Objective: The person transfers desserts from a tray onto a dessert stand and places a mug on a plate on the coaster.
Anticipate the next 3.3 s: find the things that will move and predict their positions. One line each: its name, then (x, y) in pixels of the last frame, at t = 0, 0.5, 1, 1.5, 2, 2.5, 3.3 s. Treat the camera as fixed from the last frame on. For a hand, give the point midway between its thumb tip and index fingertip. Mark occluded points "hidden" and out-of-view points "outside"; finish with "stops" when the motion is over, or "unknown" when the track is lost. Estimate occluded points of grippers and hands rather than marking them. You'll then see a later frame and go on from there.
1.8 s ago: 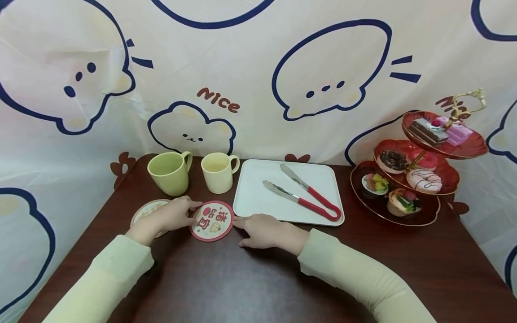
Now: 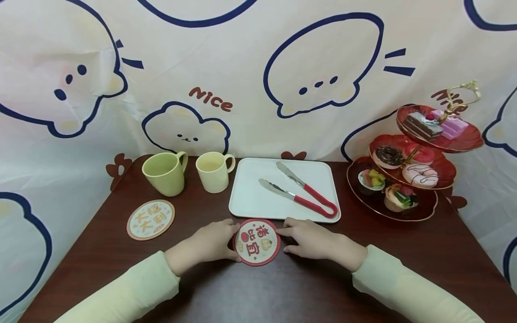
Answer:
red-rimmed round coaster: (257, 242) (275, 245) (290, 249) (301, 250) (313, 250) (325, 251) (343, 252)
left hand: (235, 244) (253, 248) (266, 248) (277, 251) (288, 253) (300, 251) (294, 218)
right hand: (274, 241) (289, 240) (301, 241) (309, 239) (318, 237) (331, 239) (352, 240)

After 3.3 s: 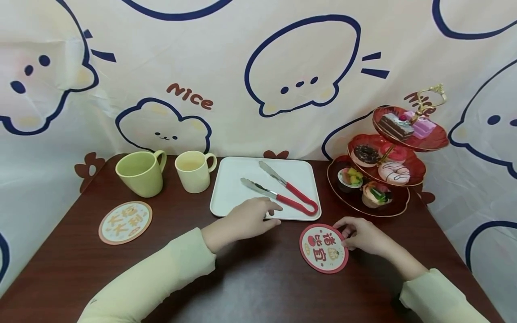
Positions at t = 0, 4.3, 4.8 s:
red-rimmed round coaster: (324, 249) hidden (408, 248)
left hand: (276, 217) (185, 164) (180, 161)

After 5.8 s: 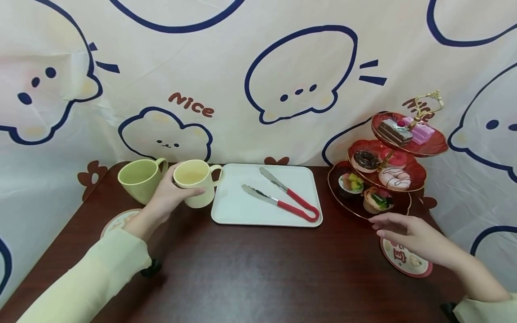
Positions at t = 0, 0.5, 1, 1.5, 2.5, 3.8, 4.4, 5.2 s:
pale yellow mug: (195, 183) (213, 194) (234, 210) (251, 221) (280, 233) (285, 231) (299, 220) (346, 219)
left hand: (190, 176) (209, 188) (232, 205) (250, 217) (279, 229) (281, 224) (249, 205) (175, 195)
right hand: (369, 226) (352, 223) (340, 226) (326, 225) (306, 233) (305, 236) (322, 223) (370, 226)

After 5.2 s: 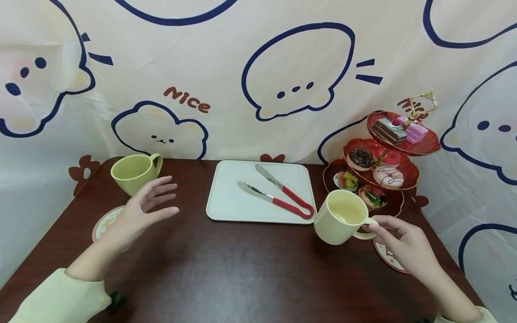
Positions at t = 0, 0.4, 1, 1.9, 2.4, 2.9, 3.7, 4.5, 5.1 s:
orange-rimmed round coaster: (108, 223) (108, 223) (108, 223) (128, 225) (128, 224) (128, 227) (131, 230) (154, 237) (157, 239)
pale yellow mug: (340, 216) (363, 219) (389, 225) (412, 236) (410, 236) stops
left hand: (170, 191) (148, 193) (129, 199) (122, 215) (119, 218) (118, 218) (121, 224) (142, 230) (146, 233)
right hand: (364, 223) (385, 228) (411, 238) (433, 251) (429, 254) (430, 256) (435, 250) (370, 244) (311, 245)

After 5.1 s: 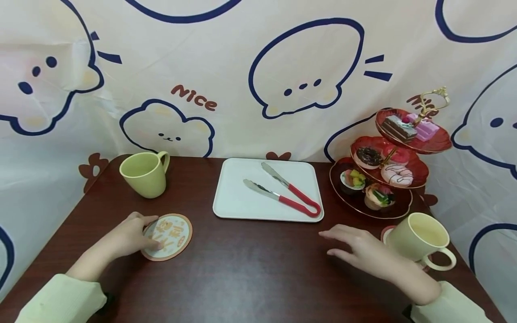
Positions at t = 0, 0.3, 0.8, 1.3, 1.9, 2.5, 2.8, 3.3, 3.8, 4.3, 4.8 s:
orange-rimmed round coaster: (167, 237) (175, 239) (184, 242) (201, 243) (215, 243) (235, 249) (241, 251) (254, 252) (268, 253) (273, 255) (279, 256)
left hand: (154, 230) (160, 233) (168, 237) (184, 245) (197, 244) (216, 247) (222, 248) (234, 249) (249, 251) (254, 252) (257, 242)
right hand: (318, 244) (292, 246) (259, 254) (244, 250) (241, 244) (248, 245) (254, 245) (263, 243) (275, 240) (281, 241) (286, 242)

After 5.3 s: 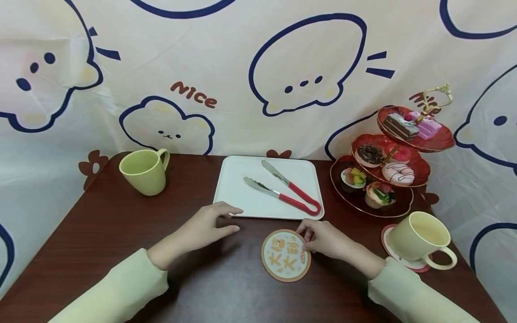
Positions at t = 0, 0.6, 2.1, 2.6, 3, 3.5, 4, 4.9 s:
orange-rimmed round coaster: (286, 256) (300, 255) (328, 253) (338, 252) (341, 252) (347, 251) (351, 249) (352, 248)
left hand: (235, 220) (181, 187) (126, 172) (130, 167) (132, 166) (133, 164) (136, 165) (130, 163)
right hand: (294, 242) (308, 242) (336, 243) (344, 240) (347, 240) (352, 237) (353, 234) (356, 234)

